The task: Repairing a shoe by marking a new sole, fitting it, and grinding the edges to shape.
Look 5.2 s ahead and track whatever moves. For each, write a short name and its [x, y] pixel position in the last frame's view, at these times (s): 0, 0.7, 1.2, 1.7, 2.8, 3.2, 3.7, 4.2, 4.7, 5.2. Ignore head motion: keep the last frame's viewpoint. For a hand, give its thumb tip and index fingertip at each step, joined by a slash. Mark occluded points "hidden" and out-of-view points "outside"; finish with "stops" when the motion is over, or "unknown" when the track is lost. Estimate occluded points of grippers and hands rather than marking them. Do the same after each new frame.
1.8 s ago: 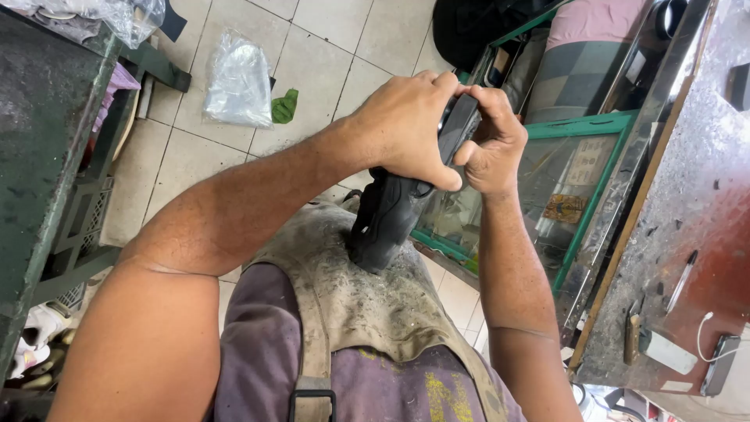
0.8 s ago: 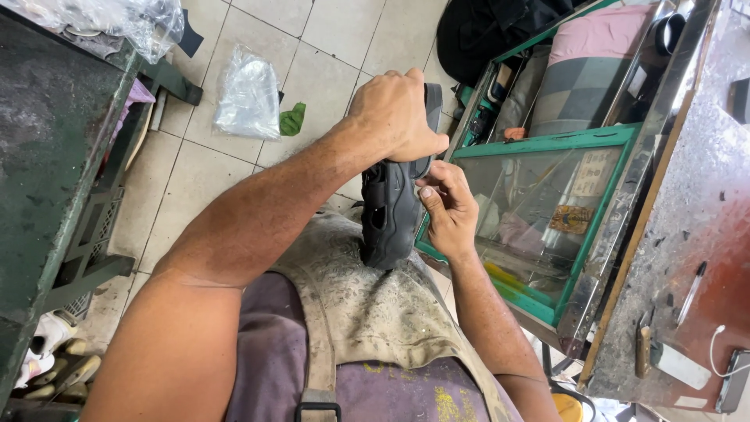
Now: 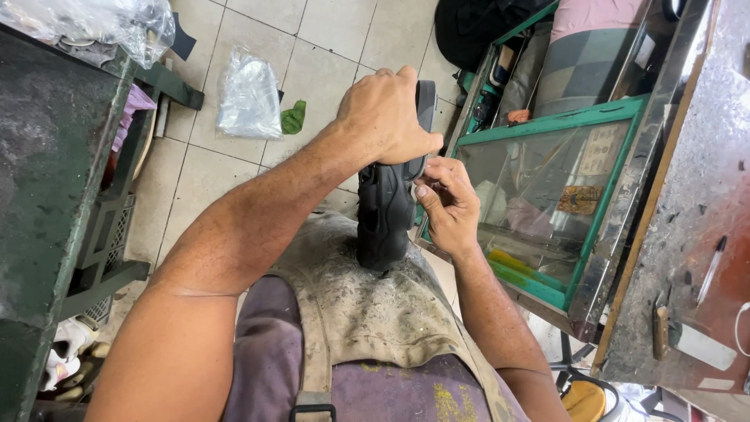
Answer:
black chunky sandal: [388, 185] [390, 180] [372, 187] [382, 182] [385, 190] [399, 82] [351, 65] [365, 168] [343, 210] [281, 237]
black heel wedge sole piece: [424, 117] [407, 120] [351, 125] [355, 125] [408, 116] [398, 157] [359, 163] [367, 78] [316, 135] [268, 173]
left hand: [438, 140]/[402, 95] [421, 146]/[413, 105] [326, 142]/[377, 80] [345, 142]/[392, 72] [408, 149]/[429, 78] [383, 127]/[415, 44] [332, 121]/[353, 82] [383, 103]/[371, 31] [332, 144]/[311, 110] [224, 186]/[225, 146]
right hand: [421, 187]/[425, 170] [425, 181]/[453, 158] [370, 227]/[394, 174] [372, 232]/[400, 173] [420, 162]/[441, 125] [395, 138]/[487, 79] [366, 137]/[421, 110] [408, 108]/[404, 23] [343, 147]/[316, 93] [276, 195]/[249, 117]

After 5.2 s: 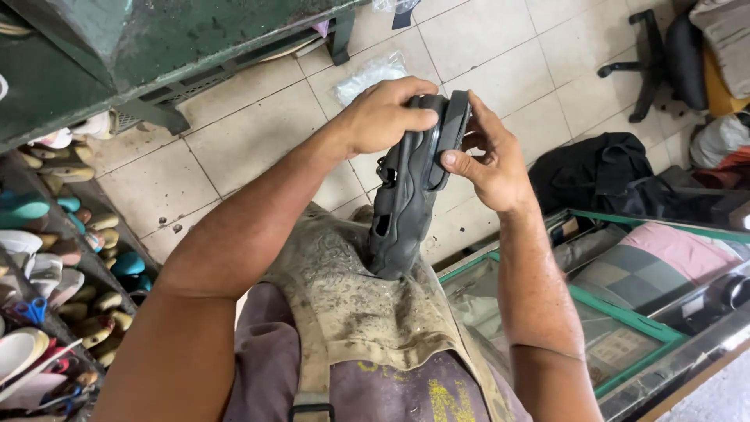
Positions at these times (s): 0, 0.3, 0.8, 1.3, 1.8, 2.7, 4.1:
black chunky sandal: [409, 188] [368, 171] [334, 157] [360, 164] [384, 190] [374, 183] [372, 182]
black heel wedge sole piece: [451, 138] [423, 120] [409, 139] [434, 162] [460, 169] [408, 154] [404, 164]
left hand: [431, 118]/[442, 96] [407, 118]/[400, 69] [366, 103]/[387, 65] [390, 138]/[417, 87] [424, 166]/[453, 106] [397, 186]/[447, 99] [379, 198]/[442, 123]
right hand: [445, 157]/[468, 95] [416, 151]/[446, 71] [400, 158]/[450, 97] [413, 201]/[481, 119] [431, 218]/[496, 141] [417, 168]/[461, 120] [414, 186]/[430, 172]

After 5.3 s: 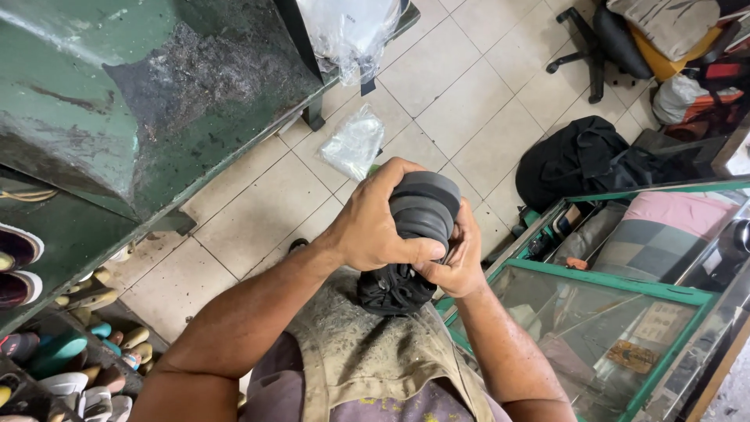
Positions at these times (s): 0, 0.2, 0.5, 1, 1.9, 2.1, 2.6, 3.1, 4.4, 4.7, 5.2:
black chunky sandal: [404, 246] [399, 239] [371, 224] [353, 235] [343, 287] [360, 264] [437, 177] [465, 207] [393, 275] [357, 261] [296, 273]
black heel wedge sole piece: [429, 188] [417, 171] [388, 166] [372, 184] [401, 283] [406, 276] [480, 210] [501, 228] [433, 237] [363, 215] [269, 215]
left hand: [442, 248]/[432, 173] [431, 219]/[416, 162] [369, 188]/[382, 148] [322, 167]/[386, 139] [410, 232]/[450, 219] [379, 171]/[405, 164] [380, 221]/[364, 129] [421, 276]/[450, 173] [446, 224]/[459, 192] [366, 191]/[384, 174] [260, 225]/[299, 176]
right hand: [413, 260]/[433, 197] [404, 240]/[420, 185] [387, 268]/[403, 183] [369, 279]/[389, 192] [404, 284]/[406, 238] [423, 267]/[420, 232] [488, 206]/[527, 177] [511, 233]/[541, 190] [449, 236]/[462, 175] [381, 201]/[401, 182] [335, 235]/[330, 200]

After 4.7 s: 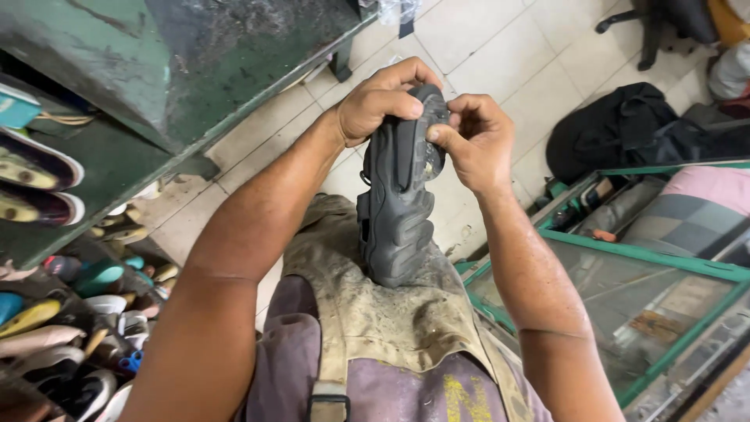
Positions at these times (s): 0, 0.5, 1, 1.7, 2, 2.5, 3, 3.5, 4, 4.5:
black chunky sandal: [398, 190] [336, 195] [351, 204] [362, 213] [341, 227] [273, 245] [282, 274] [388, 338] [468, 343] [539, 315]
black heel wedge sole piece: [409, 141] [312, 131] [326, 137] [332, 174] [317, 182] [262, 197] [301, 236] [410, 316] [491, 307] [571, 274]
left hand: [419, 110]/[436, 95] [304, 140]/[345, 94] [300, 149]/[344, 102] [326, 143]/[323, 118] [305, 159]/[304, 151] [222, 189]/[230, 130] [302, 226]/[321, 186] [425, 324]/[459, 267] [517, 297]/[514, 280] [590, 308]/[582, 261]
right hand: [428, 129]/[451, 109] [376, 162]/[374, 123] [386, 177]/[375, 148] [383, 191]/[364, 169] [361, 198]/[344, 181] [314, 222]/[307, 201] [327, 286]/[329, 252] [415, 358]/[424, 321] [495, 344]/[503, 316] [562, 321]/[559, 296]

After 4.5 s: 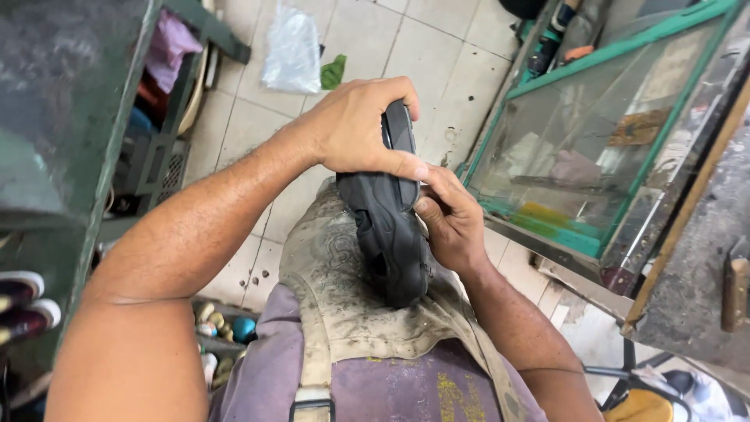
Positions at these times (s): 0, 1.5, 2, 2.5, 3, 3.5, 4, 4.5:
black chunky sandal: [388, 209] outside outside outside outside outside outside outside
black heel wedge sole piece: [401, 143] outside outside outside outside stops
left hand: [422, 173]/[411, 120] [737, 123]/outside outside outside [734, 111]/outside [733, 110]/outside stops
right hand: [420, 201]/[416, 173] outside outside outside outside outside outside outside

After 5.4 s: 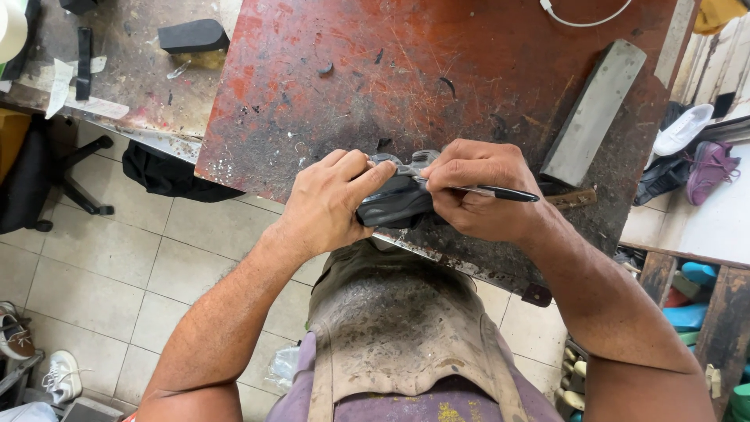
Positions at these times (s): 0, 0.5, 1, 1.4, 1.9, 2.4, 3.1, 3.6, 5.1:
black chunky sandal: [414, 193] [414, 194] [414, 194] [414, 194] [413, 194] [413, 195] [413, 194] [413, 193] [379, 137]
black heel wedge sole piece: [389, 188] [390, 188] [388, 188] [389, 188] [388, 188] [389, 189] [388, 189] [388, 188] [278, 132]
ballpoint pen with black cap: [480, 190] [482, 190] [478, 191] [481, 192] [481, 192] [481, 193] [481, 193] [479, 194] [446, 73]
left hand: [366, 220]/[394, 168] [365, 222]/[394, 168] [365, 222]/[394, 168] [365, 221]/[394, 169] [364, 221]/[394, 169] [365, 220]/[394, 169] [365, 222]/[394, 168] [367, 222]/[393, 169] [288, 144]/[242, 103]
right hand: [430, 182]/[431, 200] [435, 184]/[436, 202] [431, 186]/[434, 203] [432, 183]/[436, 203] [431, 182]/[434, 202] [431, 184]/[436, 204] [429, 182]/[434, 202] [427, 180]/[430, 201] [419, 159]/[415, 101]

